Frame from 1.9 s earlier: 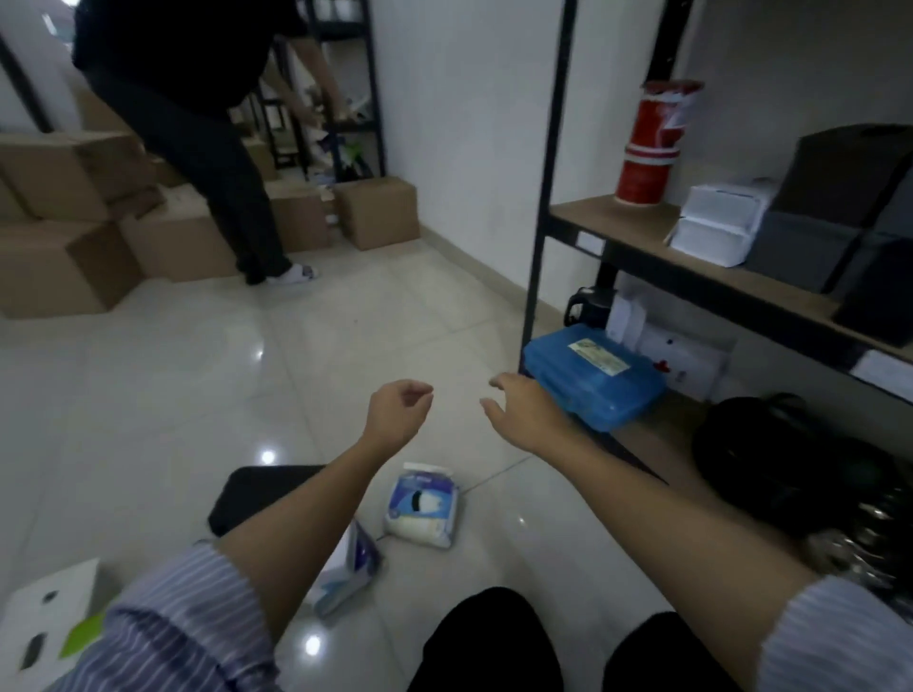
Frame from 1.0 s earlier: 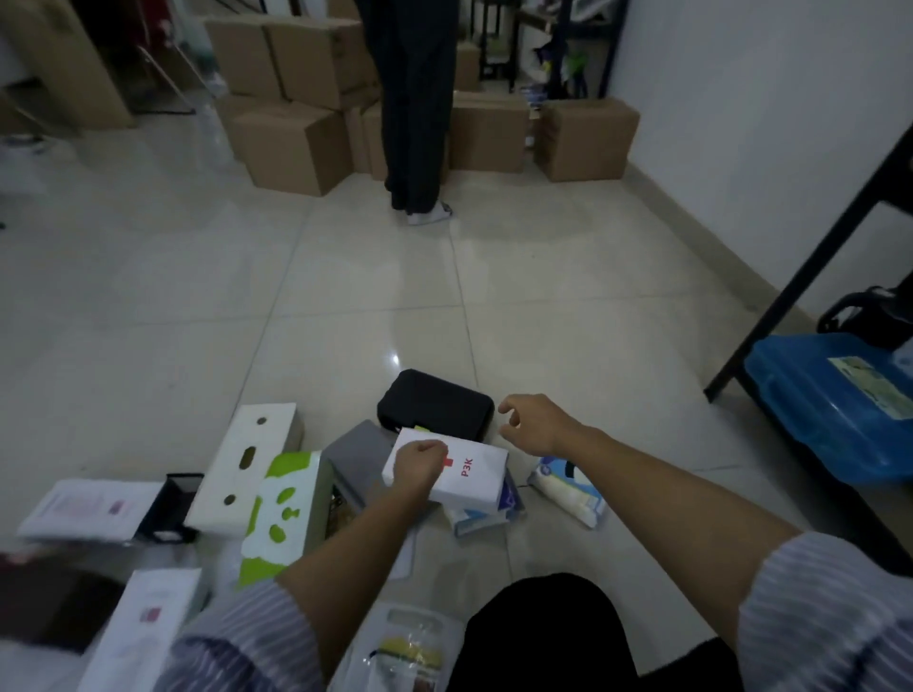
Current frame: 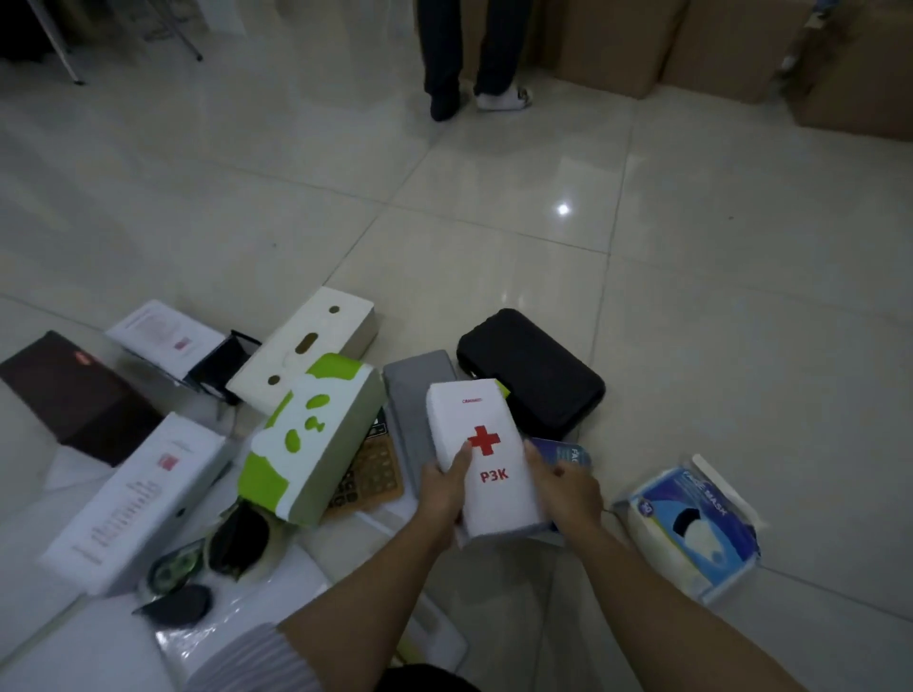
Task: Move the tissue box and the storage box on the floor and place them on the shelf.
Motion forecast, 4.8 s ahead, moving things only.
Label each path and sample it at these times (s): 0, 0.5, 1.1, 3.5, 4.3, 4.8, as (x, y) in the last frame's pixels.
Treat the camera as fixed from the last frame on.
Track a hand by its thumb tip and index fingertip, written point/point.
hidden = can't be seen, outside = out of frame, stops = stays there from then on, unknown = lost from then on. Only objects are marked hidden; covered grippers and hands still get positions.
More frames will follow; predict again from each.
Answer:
white P3K first aid kit: (485, 455) (361, 393) (56, 645) (431, 335) outside outside
white P3K first aid kit: (138, 502) (138, 502) (138, 502) (594, 326) hidden hidden
left hand: (473, 443)/(476, 453) (293, 405)/(300, 404) outside (364, 320)/(376, 293) unknown
right hand: (529, 443)/(538, 486) (341, 374)/(324, 398) (103, 593)/(127, 557) (621, 247)/(578, 266) unknown

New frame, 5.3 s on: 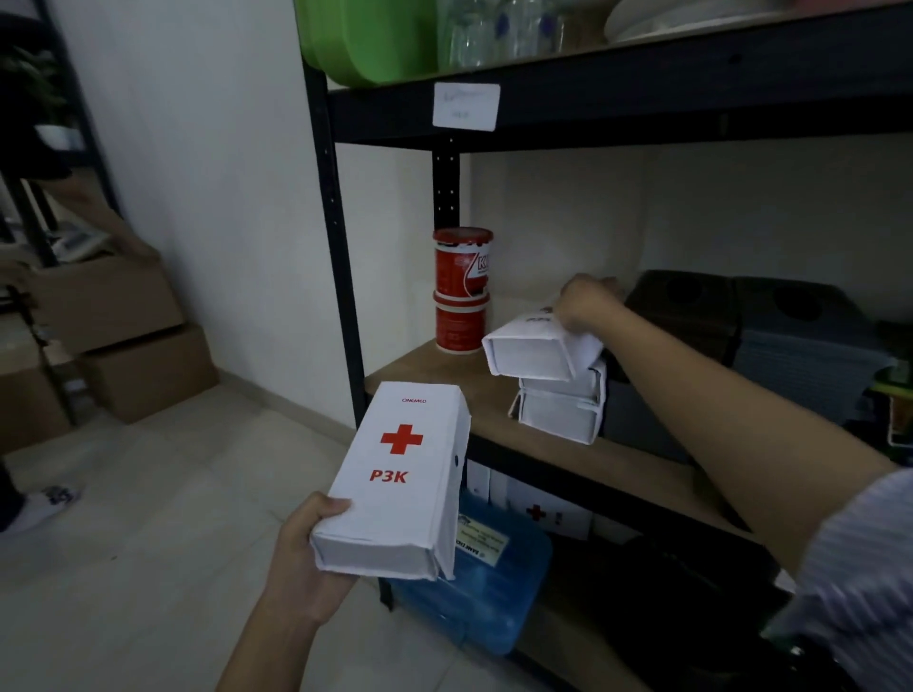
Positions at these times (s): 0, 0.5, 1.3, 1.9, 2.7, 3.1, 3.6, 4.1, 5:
white P3K first aid kit: (398, 475) (388, 487) (455, 446) (560, 302) (566, 302) (570, 298) stops
white P3K first aid kit: (544, 344) (571, 335) (576, 346) stops
left hand: (361, 497)/(385, 478) (339, 526)/(380, 494) (435, 493)/(444, 448) (508, 256)/(512, 299) (522, 323)/(523, 344) (551, 347)/(543, 348) (548, 359)/(515, 369) (379, 514)/(376, 502) outside
right hand: (567, 307)/(580, 299) (542, 349)/(533, 327) (514, 367)/(529, 350) (568, 268)/(598, 262) (585, 358)/(568, 283) (590, 347)/(583, 276) (587, 328)/(593, 256) (432, 493)/(451, 518) outside

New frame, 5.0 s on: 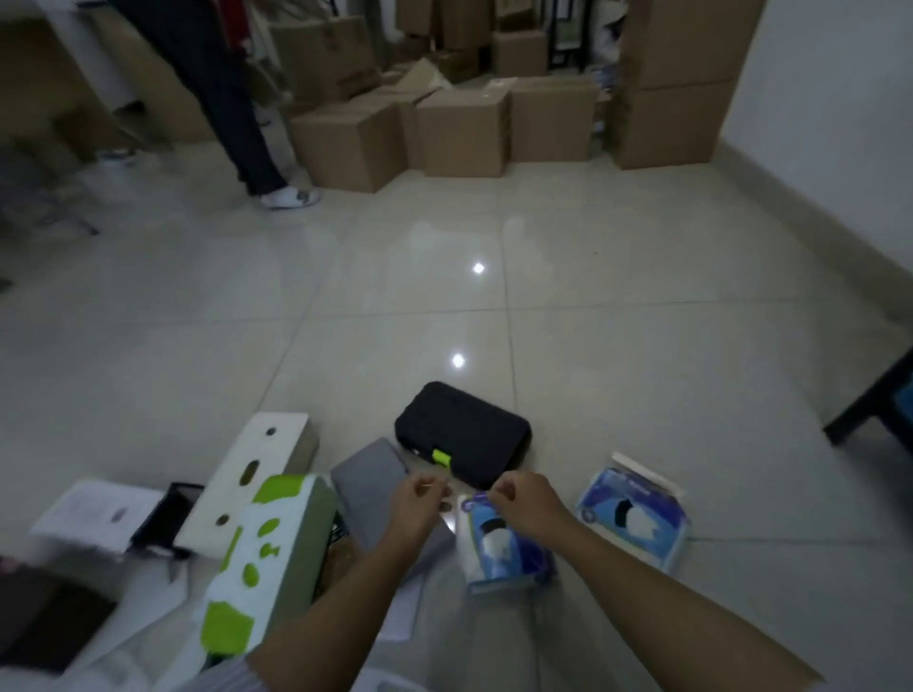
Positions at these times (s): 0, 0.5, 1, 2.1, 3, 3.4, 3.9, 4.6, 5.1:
flat gray case: (371, 488) (371, 511) (370, 514) (763, 404) outside outside outside outside outside
left hand: (442, 483)/(447, 493) (371, 581)/(373, 594) (368, 584)/(377, 578) (698, 417)/(705, 415) outside outside outside (670, 502)/(659, 487) (620, 527)/(597, 504)
right hand: (488, 490)/(498, 506) (399, 538)/(416, 528) (370, 581)/(414, 498) (792, 460)/(789, 452) outside outside outside (717, 495)/(738, 490) (637, 533)/(661, 544)

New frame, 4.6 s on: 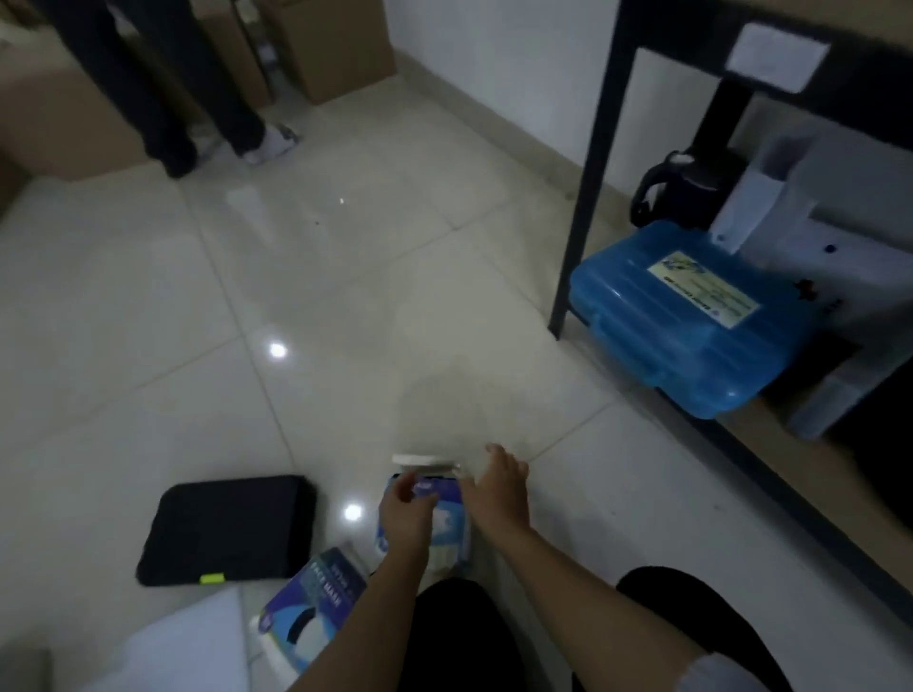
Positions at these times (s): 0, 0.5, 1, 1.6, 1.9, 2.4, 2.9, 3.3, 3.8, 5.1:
face mask box with open flap: (435, 517) (425, 511) (374, 494) (393, 493) (445, 453) (694, 458) (903, 338) outside outside outside
blue and white face mask box: (311, 611) (311, 611) (312, 620) (330, 586) (378, 494) (561, 458) (648, 422) (724, 428) (732, 426) (765, 377)
left hand: (439, 501)/(430, 485) (413, 542)/(392, 524) (336, 574)/(305, 583) (345, 570)/(271, 615) (355, 515)/(360, 501) (553, 496)/(569, 471) (667, 457)/(668, 451) (757, 431)/(759, 436) (777, 398)/(758, 419) (672, 396)/(674, 386)
right hand: (470, 476)/(488, 453) (432, 533)/(459, 522) (367, 498)/(409, 477) (391, 504)/(427, 492) (448, 478)/(482, 472) (695, 469)/(725, 489) (842, 356)/outside (880, 344)/outside (823, 329)/(879, 342) (729, 369)/(730, 381)

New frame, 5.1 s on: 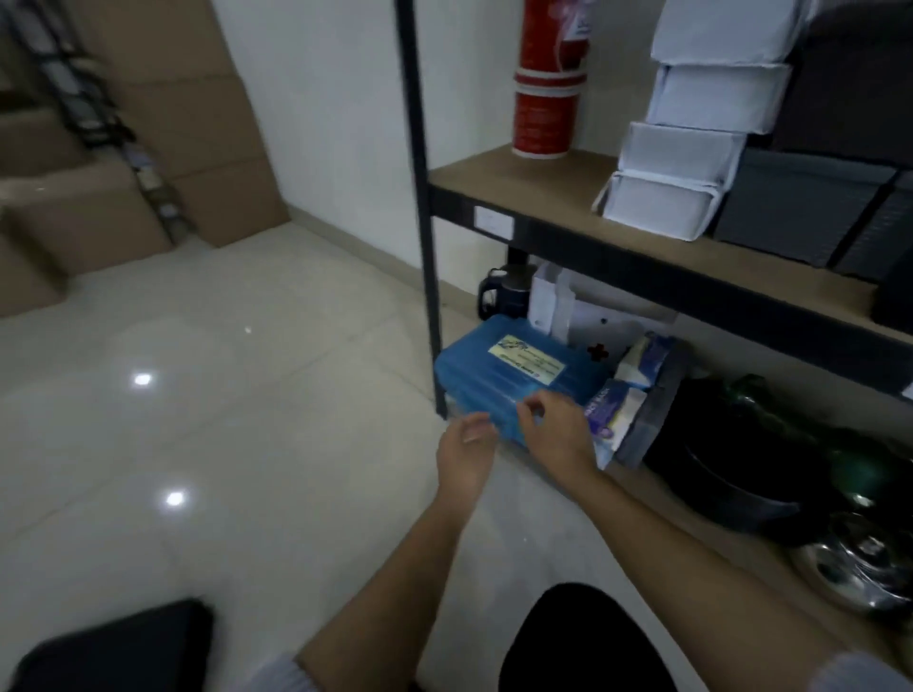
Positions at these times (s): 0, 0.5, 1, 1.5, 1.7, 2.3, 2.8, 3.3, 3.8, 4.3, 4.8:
left hand: (490, 433)/(491, 426) (212, 606)/(208, 594) outside outside outside outside outside outside outside outside outside
right hand: (520, 407)/(525, 416) (271, 553)/(283, 552) outside outside outside outside outside outside outside outside outside

